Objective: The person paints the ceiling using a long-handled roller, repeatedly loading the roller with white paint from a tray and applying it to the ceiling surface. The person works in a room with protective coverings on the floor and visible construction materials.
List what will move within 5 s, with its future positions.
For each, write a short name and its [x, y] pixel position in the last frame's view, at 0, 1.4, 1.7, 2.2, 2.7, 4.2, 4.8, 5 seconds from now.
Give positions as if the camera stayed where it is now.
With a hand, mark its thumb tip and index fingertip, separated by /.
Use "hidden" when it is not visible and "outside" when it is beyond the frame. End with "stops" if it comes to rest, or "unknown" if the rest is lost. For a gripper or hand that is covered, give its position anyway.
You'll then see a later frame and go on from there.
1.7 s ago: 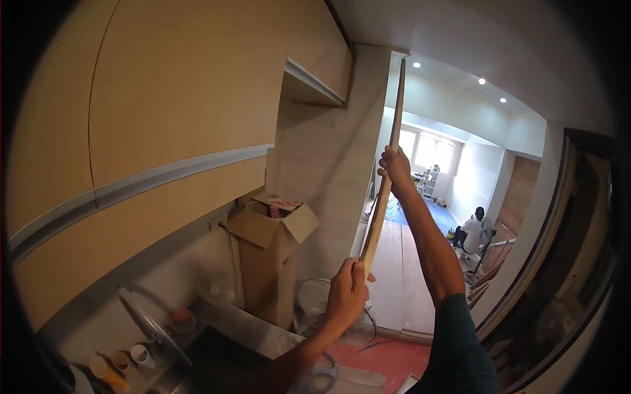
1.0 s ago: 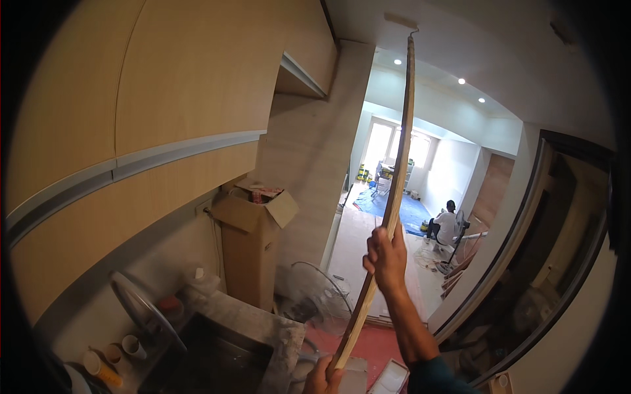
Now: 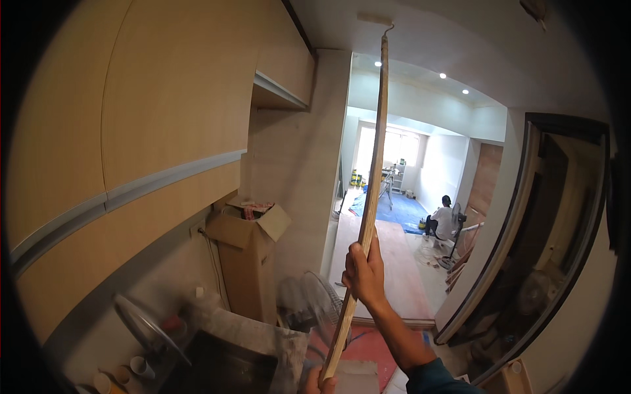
paint roller on long wooden pole: [371, 212] [372, 184] [386, 200] [406, 214] [404, 226] [303, 236] [274, 205] [277, 194]
left hand: [329, 378]/[325, 372] [370, 261]/[362, 258] [374, 318]/[365, 306] [352, 392]/[346, 382] outside outside [247, 367]/[242, 355] [254, 334]/[248, 321]
right hand: [356, 245]/[357, 234] [368, 158]/[368, 158] [380, 201]/[381, 191] [388, 278]/[387, 275] [386, 292]/[384, 286] [280, 264]/[308, 234] [266, 189]/[290, 169] [278, 163]/[293, 149]

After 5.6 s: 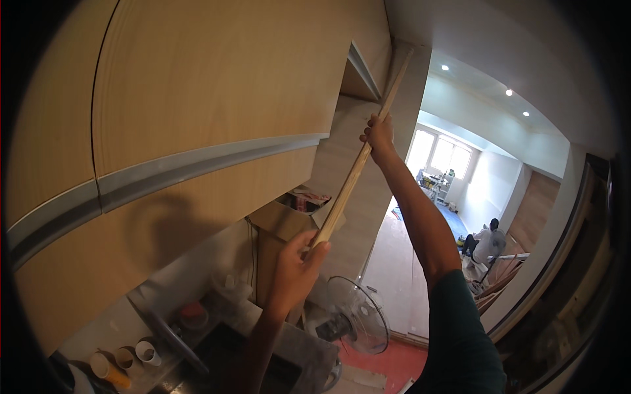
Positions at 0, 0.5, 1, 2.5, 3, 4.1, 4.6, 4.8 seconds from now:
paint roller on long wooden pole: [363, 158] [350, 186] [320, 224] [353, 169] [359, 160] [313, 235] [317, 236] [316, 241]
left hand: [327, 245]/[325, 237] [295, 320]/[291, 302] [240, 390]/[238, 380] [306, 276]/[304, 265] [321, 255]/[317, 244] outside/[228, 391] outside/[237, 393] outside
right hand: [371, 115]/[375, 114] [359, 142]/[368, 131] [301, 215]/[346, 183] [362, 129]/[368, 122] [367, 121]/[372, 114] [272, 258]/[331, 210] [282, 256]/[333, 212] [273, 281]/[331, 231]

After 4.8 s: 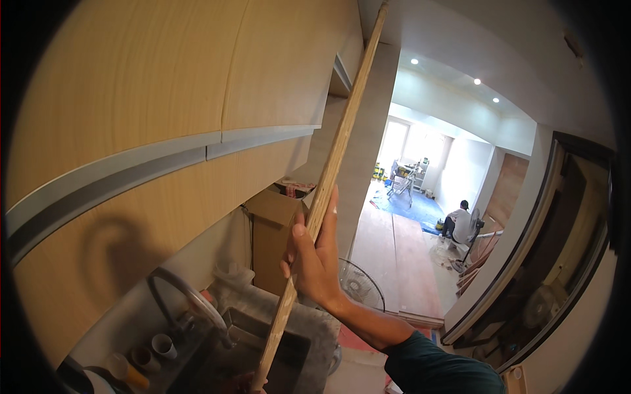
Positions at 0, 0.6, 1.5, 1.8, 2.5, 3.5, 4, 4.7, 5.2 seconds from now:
paint roller on long wooden pole: [319, 205] [332, 199] [335, 158] [346, 146] [333, 180] [417, 250] [489, 276] [475, 319] [488, 302]
left hand: [258, 388]/[255, 377] [269, 380]/[267, 365] [300, 264]/[293, 252] [326, 216]/[319, 210] [288, 318]/[285, 311] outside [416, 390]/[413, 386] [464, 387]/[461, 380] [467, 368]/[465, 361]
right hand: [300, 225]/[334, 190] [317, 216]/[344, 187] [336, 131]/[350, 122] [348, 115]/[352, 110] [330, 157]/[347, 140] [385, 314]/[391, 300] [456, 361]/[454, 361] [458, 393]/[458, 388] [474, 376]/[473, 369]

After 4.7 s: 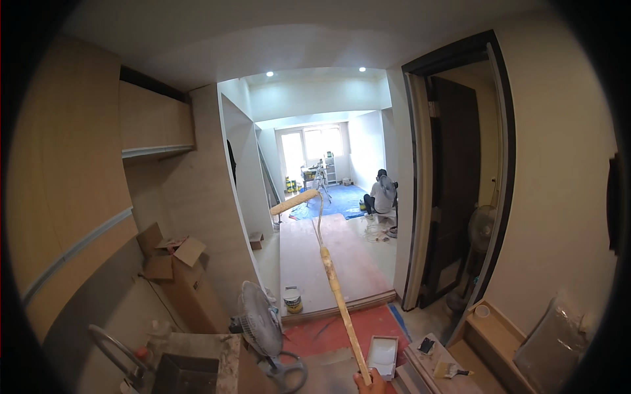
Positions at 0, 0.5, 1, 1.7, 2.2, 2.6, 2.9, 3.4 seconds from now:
paint roller on long wooden pole: [339, 298] [345, 278] [315, 219] [363, 198] [349, 197] [352, 207] [362, 198] [350, 203]
left hand: [357, 371]/[356, 363] [356, 350]/[357, 342] [321, 225]/[330, 228] [366, 194]/[367, 183] [349, 180]/[355, 173] [350, 190]/[357, 183] [360, 170]/[364, 164] [348, 181]/[356, 181]
right hand: [357, 377]/[363, 371] [362, 358]/[366, 348] outside/[367, 387] [373, 352]/[369, 353] [362, 344]/[361, 336] [363, 353]/[364, 340] [367, 338]/[370, 313] [357, 351]/[365, 327]

